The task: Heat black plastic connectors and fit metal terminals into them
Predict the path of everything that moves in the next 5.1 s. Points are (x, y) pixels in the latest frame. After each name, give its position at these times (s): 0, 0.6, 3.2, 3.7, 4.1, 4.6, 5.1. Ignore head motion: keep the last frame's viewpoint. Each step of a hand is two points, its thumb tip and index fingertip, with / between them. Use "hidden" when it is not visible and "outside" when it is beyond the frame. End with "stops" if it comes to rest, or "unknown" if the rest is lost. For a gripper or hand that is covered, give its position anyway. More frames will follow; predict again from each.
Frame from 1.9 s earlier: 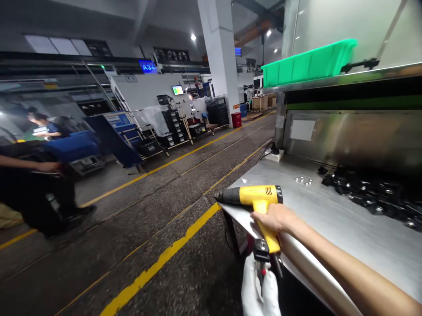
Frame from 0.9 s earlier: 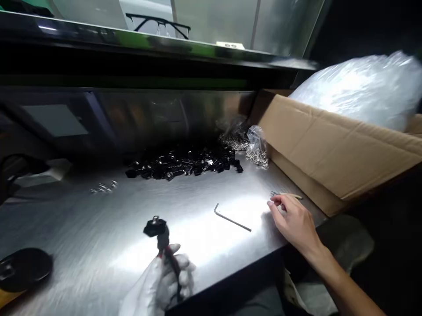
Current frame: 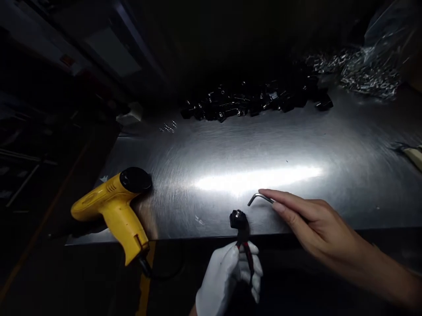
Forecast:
red and black cutting pliers: (245, 248) (239, 247) hidden (253, 236) (252, 240) (251, 244) (246, 242)
metal hex key: (267, 198) (249, 199) (253, 210) (251, 211) (254, 207) (257, 199) (257, 197)
black plastic connector: (238, 219) (232, 219) hidden (240, 214) (242, 213) stops
right hand: (278, 212)/(260, 192) (265, 207)/(245, 189) (267, 226)/(251, 203) (264, 231)/(250, 201) (264, 225)/(250, 200) (269, 210)/(249, 194) (266, 202)/(249, 193)

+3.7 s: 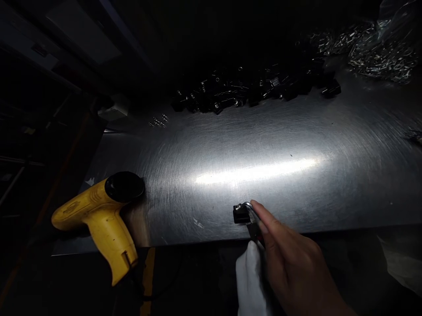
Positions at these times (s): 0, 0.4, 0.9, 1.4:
red and black cutting pliers: (256, 237) (255, 241) (254, 246) (249, 245)
metal hex key: (254, 212) (257, 208) (260, 199) (260, 196)
right hand: (271, 235)/(253, 202) (270, 229)/(253, 201) (274, 212)/(252, 194) (271, 202)/(252, 193)

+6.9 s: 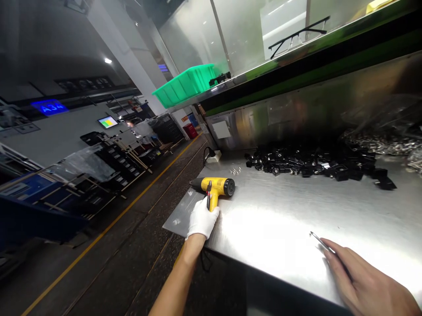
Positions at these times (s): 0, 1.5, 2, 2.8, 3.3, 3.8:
red and black cutting pliers: (209, 195) (261, 170) (261, 171) (261, 173) (197, 215) (189, 235)
metal hex key: (323, 243) (329, 236) (333, 238) (331, 237) (344, 253) (309, 243)
black plastic connector: hidden hidden hidden (265, 164) (197, 197) (183, 216)
left hand: (216, 208)/(212, 198) (267, 177)/(257, 176) (264, 178)/(255, 177) (266, 176)/(256, 174) (204, 216)/(203, 216) (192, 232)/(199, 233)
right hand: (326, 264)/(322, 241) (329, 255)/(315, 238) (329, 255)/(315, 238) (333, 254)/(317, 238) (285, 229)/(284, 221) (209, 205)/(215, 203)

